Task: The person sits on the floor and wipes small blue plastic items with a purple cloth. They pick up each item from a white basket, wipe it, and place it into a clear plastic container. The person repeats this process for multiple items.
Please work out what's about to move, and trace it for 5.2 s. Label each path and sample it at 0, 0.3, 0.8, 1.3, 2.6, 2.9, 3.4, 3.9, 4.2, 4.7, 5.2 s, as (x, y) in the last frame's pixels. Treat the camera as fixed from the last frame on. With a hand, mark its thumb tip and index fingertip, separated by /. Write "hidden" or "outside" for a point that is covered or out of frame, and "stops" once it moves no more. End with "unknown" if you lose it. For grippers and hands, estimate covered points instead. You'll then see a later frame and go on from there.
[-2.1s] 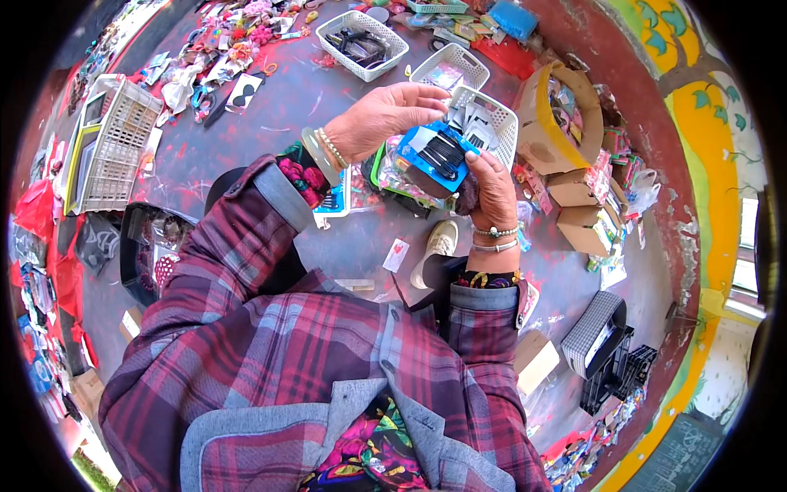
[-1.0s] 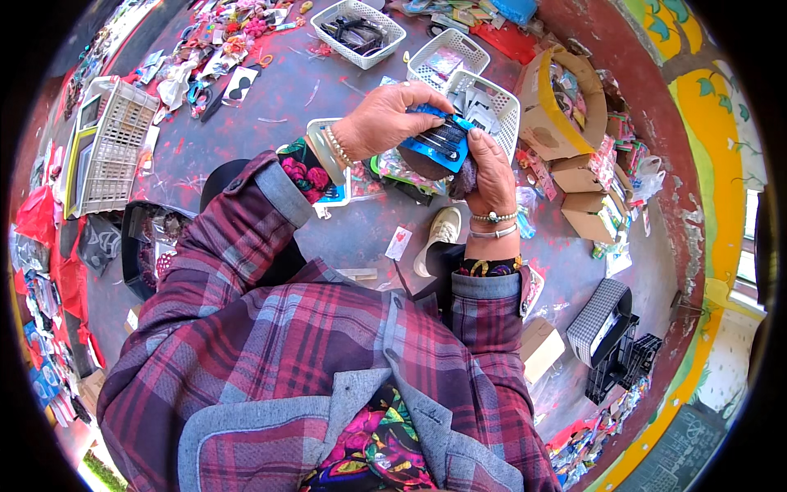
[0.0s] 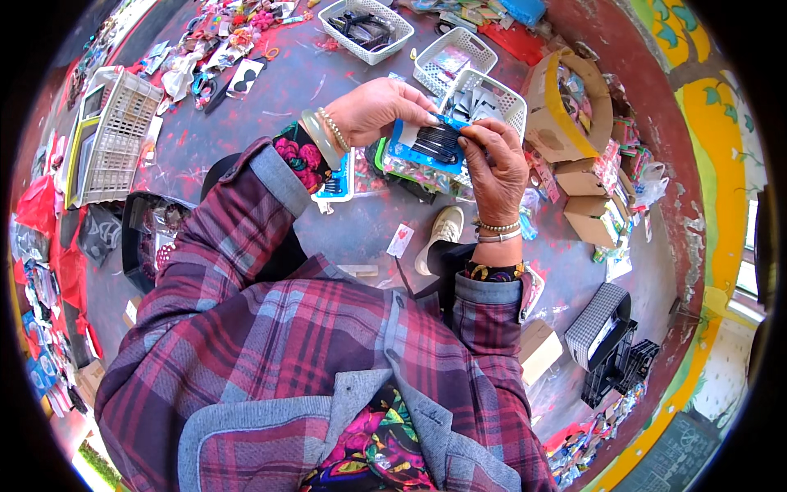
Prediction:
purple cloth: (467, 170) (469, 176) (465, 182) hidden (466, 184) (467, 185) (470, 185) (470, 182) (468, 182) (505, 143) (485, 127)
blue card of black hair clips: (435, 143) (434, 149) (424, 155) (425, 152) (431, 150) (429, 153) (436, 153) (436, 153) (433, 160) (428, 137) (447, 154)
left hand: (429, 118)/(437, 117) (435, 126)/(442, 124) (432, 134)/(440, 129) (429, 135)/(436, 132) (434, 129)/(438, 129) (435, 118)/(439, 126) (444, 125)/(447, 131) (444, 128)/(447, 131) (443, 137)/(445, 141) (435, 119)/(445, 122) (441, 133)/(461, 126)
right hand: (463, 142)/(469, 130) (466, 140)/(468, 135) (462, 150)/(458, 148) (460, 152)/(459, 143) (463, 138)/(457, 136) (461, 143)/(461, 138) (474, 136)/(465, 136) (468, 136)/(464, 133) (464, 140)/(462, 136) (532, 131)/(526, 117) (491, 123)/(477, 116)

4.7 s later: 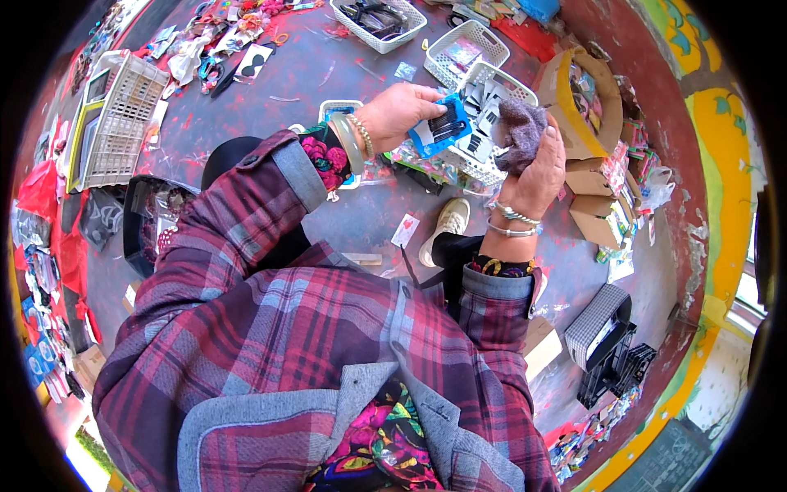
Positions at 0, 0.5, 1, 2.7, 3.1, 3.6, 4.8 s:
purple cloth: (519, 135) (500, 118) (478, 101) (429, 165) (430, 171) (427, 173) (409, 220)
blue card of black hair clips: (440, 125) (459, 144) (458, 99) (339, 119) (341, 119) stops
left hand: (448, 108)/(458, 111) (456, 122)/(476, 116) (433, 82)/(445, 95) (336, 118)/(336, 114) (346, 128)/(340, 120) (339, 133)/(347, 116) (466, 154)/(477, 143)
right hand: (546, 125)/(541, 111) (505, 115)/(490, 107) (476, 120)/(478, 104) (449, 158)/(438, 142) (450, 164)/(438, 148) (446, 164)/(432, 150) (420, 222)/(407, 216)

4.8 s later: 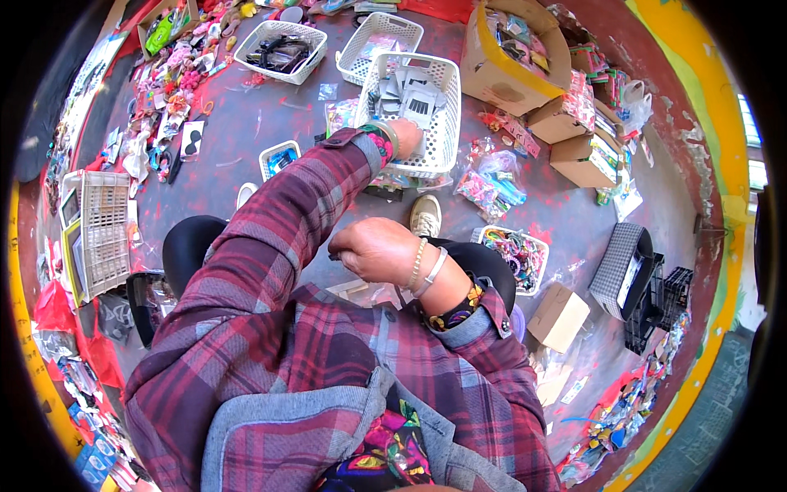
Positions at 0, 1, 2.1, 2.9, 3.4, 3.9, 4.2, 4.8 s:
purple cloth: (336, 255) (428, 145) (343, 111) (328, 122) (388, 130) (380, 153) (313, 131) (326, 121)
blue card of black hair clips: hidden (383, 94) (328, 123) (334, 152) (297, 96) (355, 97) (316, 104) (314, 126)
left hand: (404, 153)/(412, 137) (372, 108)/(390, 101) (321, 127)/(342, 113) (336, 143)/(355, 133) (287, 109)/(302, 92) (311, 112)/(319, 90) (295, 104)/(332, 96) (311, 117)/(340, 104)
right hand: (346, 254)/(336, 251) (455, 134)/(440, 115) (359, 146)/(344, 116) (349, 124)/(344, 101) (400, 109)/(380, 105) (373, 122)/(372, 108) (335, 143)/(334, 121) (337, 128)/(336, 99)

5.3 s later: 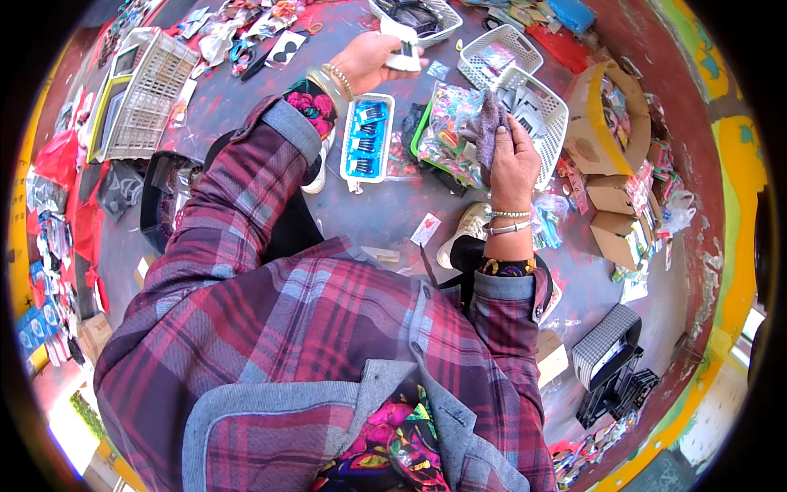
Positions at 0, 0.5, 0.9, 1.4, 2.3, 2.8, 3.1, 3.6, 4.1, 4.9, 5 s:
purple cloth: (488, 129) (468, 137) (456, 152) (458, 154) (456, 161) (440, 163) (410, 240) (422, 249) (408, 251) (429, 266) (427, 266)
blue card of black hair clips: (400, 47) (369, 137) (373, 138) (372, 133) (370, 129) (372, 131) hidden hidden hidden hidden hidden
left hand: (400, 44)/(415, 44) (365, 134)/(369, 132) (371, 136)/(373, 135) (369, 132)/(373, 128) (361, 137)/(372, 121) (365, 134)/(366, 120) (423, 106)/(416, 103) (463, 138)/(466, 135) (475, 116)/(465, 100) (492, 160)/(502, 147) (498, 159)/(509, 142)
right hand: (501, 128)/(504, 113) (485, 136)/(488, 119) (472, 144)/(471, 130) (471, 145)/(467, 133) (469, 152)/(465, 140) (452, 152)/(445, 144) (414, 210)/(418, 223) (416, 230)/(421, 236) (408, 234)/(413, 237) (417, 235)/(418, 236) (418, 233)/(419, 234)

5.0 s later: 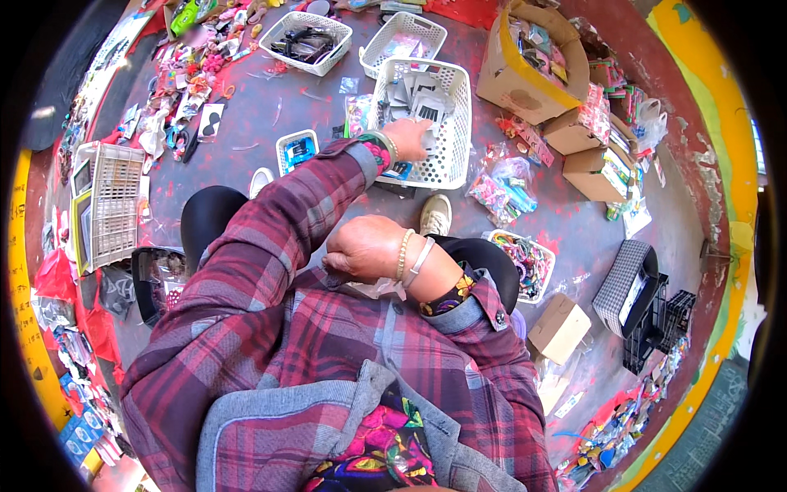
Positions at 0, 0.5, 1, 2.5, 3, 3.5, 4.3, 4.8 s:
purple cloth: (357, 285) (349, 208) (308, 124) (401, 163) (342, 114) (365, 127) (320, 168) (319, 180)
blue card of black hair clips: (424, 139) (346, 78) hidden (349, 133) (330, 115) (301, 102) (303, 188) (317, 193)
left hand: (421, 148)/(427, 127) (331, 62)/(373, 62) (349, 181)/(355, 174) (328, 105)/(356, 101) (322, 107)/(343, 102) (278, 89)/(298, 85) (301, 201)/(291, 197) (320, 202)/(312, 203)
right hand: (332, 258)/(341, 257) (362, 180)/(344, 178) (332, 141)/(317, 117) (378, 135)/(375, 117) (355, 126)/(352, 82) (377, 135)/(371, 115) (340, 167)/(324, 149) (341, 179)/(322, 160)

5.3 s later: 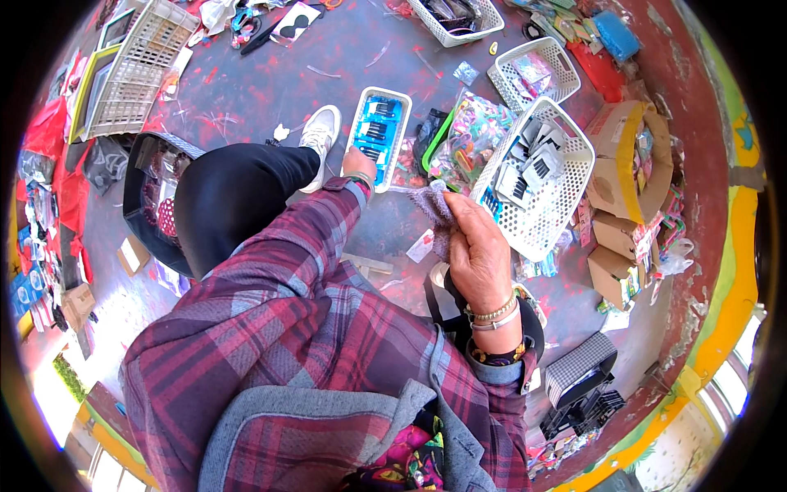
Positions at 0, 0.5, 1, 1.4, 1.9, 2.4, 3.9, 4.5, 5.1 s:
purple cloth: (434, 213) (435, 217) (433, 217) (409, 278) (411, 280) (414, 277) (527, 165) (516, 209) (562, 201)
blue card of black hair clips: (491, 202) (491, 202) (491, 202) (491, 202) (491, 202) (495, 202) (493, 233) (514, 181) (502, 184)
left hand: (360, 157)/(357, 151) (383, 180)/(384, 177) (369, 170)/(369, 169) (389, 133)/(390, 133) (506, 218)/(497, 194) (504, 217)/(505, 181) (494, 218)/(522, 201) (511, 176)/(530, 156) (497, 154)/(508, 155)
right hand: (462, 229)/(452, 195) (464, 233)/(453, 200) (461, 233)/(450, 200) (430, 285)/(418, 275) (426, 290)/(418, 284) (431, 285)/(427, 277) (529, 189)/(538, 164) (529, 189)/(532, 168) (557, 210)/(576, 189)

